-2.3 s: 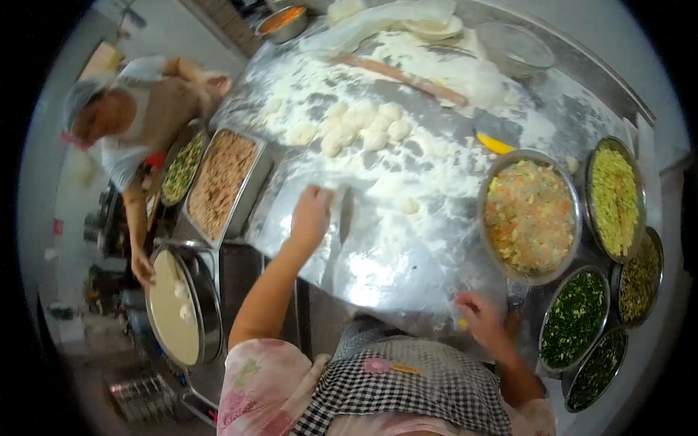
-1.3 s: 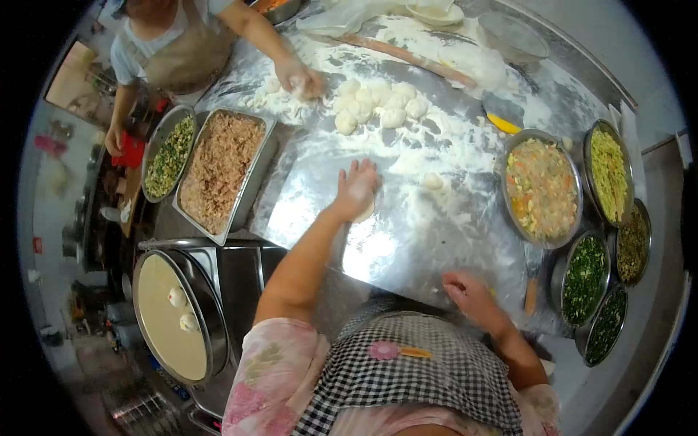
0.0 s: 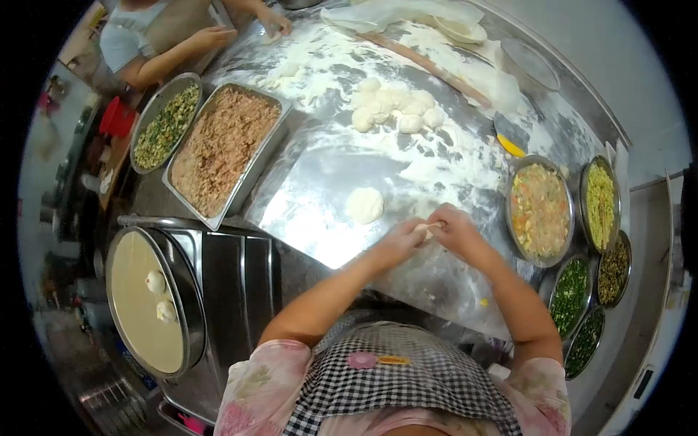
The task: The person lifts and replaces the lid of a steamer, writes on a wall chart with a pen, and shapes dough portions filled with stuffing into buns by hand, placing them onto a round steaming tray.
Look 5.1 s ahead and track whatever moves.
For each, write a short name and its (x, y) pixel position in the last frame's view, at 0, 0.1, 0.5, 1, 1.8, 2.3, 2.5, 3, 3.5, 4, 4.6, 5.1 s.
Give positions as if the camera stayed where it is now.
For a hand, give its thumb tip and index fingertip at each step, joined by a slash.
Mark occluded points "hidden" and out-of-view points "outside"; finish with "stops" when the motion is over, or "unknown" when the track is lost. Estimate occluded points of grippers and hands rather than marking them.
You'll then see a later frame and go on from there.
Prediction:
white dough portion (bun): (364, 205) (364, 205) (364, 205) (372, 199) (470, 245) (595, 232) (601, 211) (605, 200) (596, 210) (597, 213) (602, 207) (599, 207)
wooden filling spatula: hidden hidden hidden hidden hidden (597, 205) (588, 222) (592, 221) stops
small dough scrap: (425, 229) (435, 229) hidden hidden hidden (463, 207) stops
left hand: (426, 233)/(433, 226) (431, 237)/(434, 233) (377, 233)/(364, 202) (381, 208)/(374, 192) (486, 247)/(477, 242) (596, 236)/(593, 239) (602, 215)/(599, 212) (606, 207)/(605, 198) (593, 215)/(591, 203) (595, 221)/(592, 206) (598, 215)/(601, 195) (594, 217)/(597, 195)
right hand: (433, 225)/(432, 222) (442, 213)/(442, 209) (376, 203)/(375, 195) (434, 226)/(436, 213) (520, 233)/(520, 232) (607, 226)/(607, 224) (607, 242)/(603, 240) (597, 234)/(595, 232) (607, 240)/(605, 236) (604, 244)/(600, 237) (603, 238)/(601, 233) (608, 239)/(604, 239)

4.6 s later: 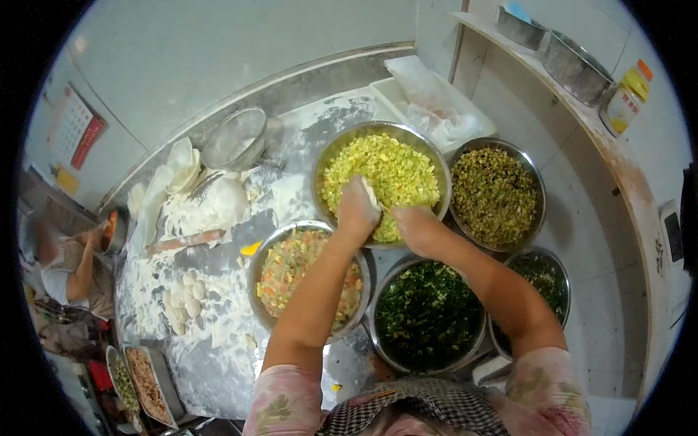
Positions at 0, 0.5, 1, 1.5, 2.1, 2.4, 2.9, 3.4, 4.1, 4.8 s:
white dough portion (bun): (369, 195) (369, 197) (349, 187) (366, 202) (350, 209) (342, 220) (331, 280) (206, 372) (204, 399) (241, 421)
wooden filling spatula: (387, 209) (391, 207) (385, 181) (388, 151) (380, 204) (375, 185) (386, 194) stops
left hand: (380, 202)/(359, 183) (379, 210)/(359, 185) (366, 190)/(345, 171) (388, 225)/(376, 176) (364, 213)/(361, 193) (356, 220)/(348, 199) (358, 297)/(332, 238) (221, 378)/(211, 358) (174, 391)/(190, 379) (215, 411)/(231, 400)
right hand: (402, 225)/(396, 221) (407, 219)/(405, 223) (422, 196)/(411, 183) (384, 198)/(382, 198) (411, 215)/(395, 205) (383, 218)/(374, 200) (351, 275)/(343, 266) (213, 388)/(201, 384) (186, 384)/(189, 388) (243, 429)/(224, 426)

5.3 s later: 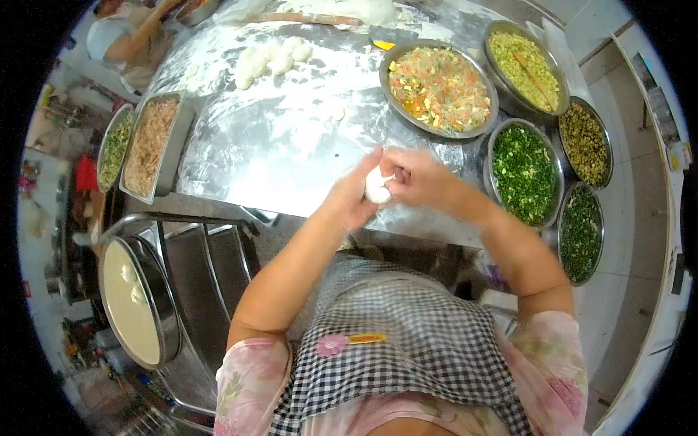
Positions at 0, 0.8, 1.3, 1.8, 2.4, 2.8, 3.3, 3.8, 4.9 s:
white dough portion (bun): (378, 184) (392, 224) (394, 222) (377, 194) (192, 289) (141, 330) (148, 323) stops
left hand: (373, 148)/(394, 163) (399, 199)/(405, 201) (398, 196)/(407, 198) (368, 173)/(383, 175) (174, 287)/(184, 268) (167, 342)/(172, 326) (168, 319)/(173, 312) (159, 319)/(162, 314) (238, 120)/(237, 110)
right hand: (388, 185)/(389, 175) (413, 200)/(414, 196) (431, 181)/(433, 179) (387, 198)/(385, 185) (185, 293)/(168, 287) (141, 334)/(131, 330) (160, 288)/(149, 277) (165, 297)/(157, 286) (371, 155)/(366, 145)

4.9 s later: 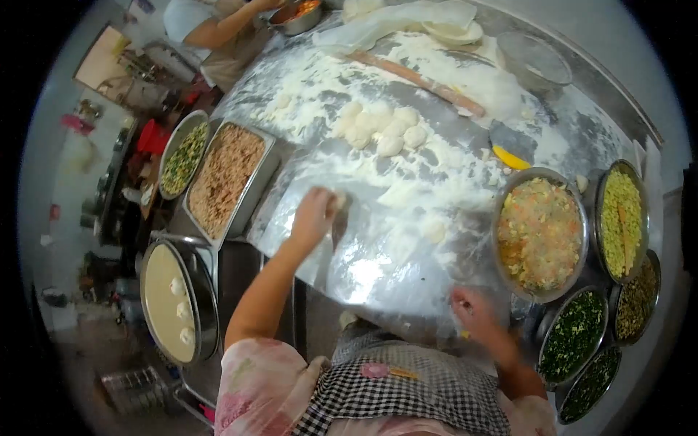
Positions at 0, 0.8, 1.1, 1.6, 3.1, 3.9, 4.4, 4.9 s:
white dough portion (bun): (337, 202) (344, 227) (347, 238) (424, 290) (617, 220) (616, 218) (614, 227) (616, 228)
wooden filling spatula: (623, 238) (623, 238) (623, 238) (623, 238) (627, 242) (643, 235) (638, 246) (635, 245)
left hand: (331, 210)/(332, 198) (374, 225)/(362, 197) (345, 233)/(334, 230) (444, 290)/(451, 278) (619, 231)/(617, 213) (618, 229)/(617, 209) (613, 239)/(617, 212) (615, 242)/(619, 212)
right hand: (455, 307)/(454, 290) (418, 316)/(420, 302) (392, 299)/(396, 285) (455, 290)/(465, 282) (625, 258)/(622, 251) (639, 254)/(636, 249) (633, 266)/(631, 262) (632, 265)/(627, 263)

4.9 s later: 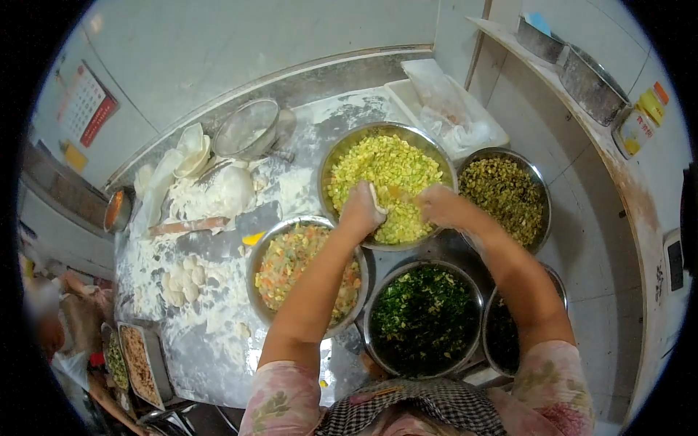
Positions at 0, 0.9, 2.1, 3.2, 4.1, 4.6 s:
white dough portion (bun): (375, 202) (353, 194) (369, 208) (323, 325) (242, 403) (206, 424)
wooden filling spatula: (404, 195) (397, 177) (388, 192) (404, 208) stops
left hand: (387, 212)/(366, 186) (374, 200)/(357, 174) (383, 217)/(380, 193) (356, 330)/(325, 280) (207, 393)/(225, 382) (201, 423)/(197, 411)
right hand: (424, 211)/(418, 214) (409, 210)/(402, 201) (402, 222)/(397, 203) (341, 320)/(328, 312) (241, 382)/(237, 384) (214, 429)/(218, 423)

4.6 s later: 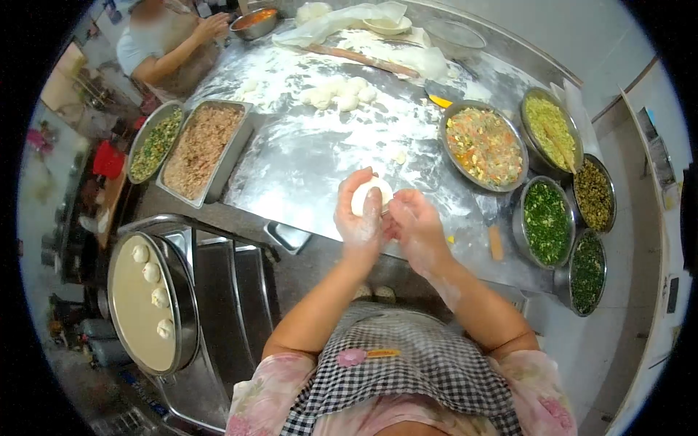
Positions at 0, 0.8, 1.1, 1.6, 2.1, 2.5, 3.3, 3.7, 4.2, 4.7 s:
white dough portion (bun): (371, 197) (414, 290) (422, 283) (439, 254) (440, 253) (439, 234) (311, 274) (161, 314) (150, 313) (150, 313)
left hand: (373, 188)/(369, 175) (413, 260)/(430, 270) (426, 263)/(438, 269) (447, 237)/(453, 238) (449, 237)/(454, 240) (442, 217)/(451, 218) (294, 258)/(306, 255) (168, 345)/(178, 324) (203, 360)/(213, 348) (258, 244)/(274, 241)
right hand: (392, 203)/(391, 202) (420, 290)/(417, 273) (451, 262)/(453, 253) (452, 244)/(455, 241) (458, 236)/(461, 236) (469, 231)/(468, 231) (314, 278)/(302, 262) (162, 324)/(150, 314) (142, 308)/(133, 300) (327, 240)/(335, 247)

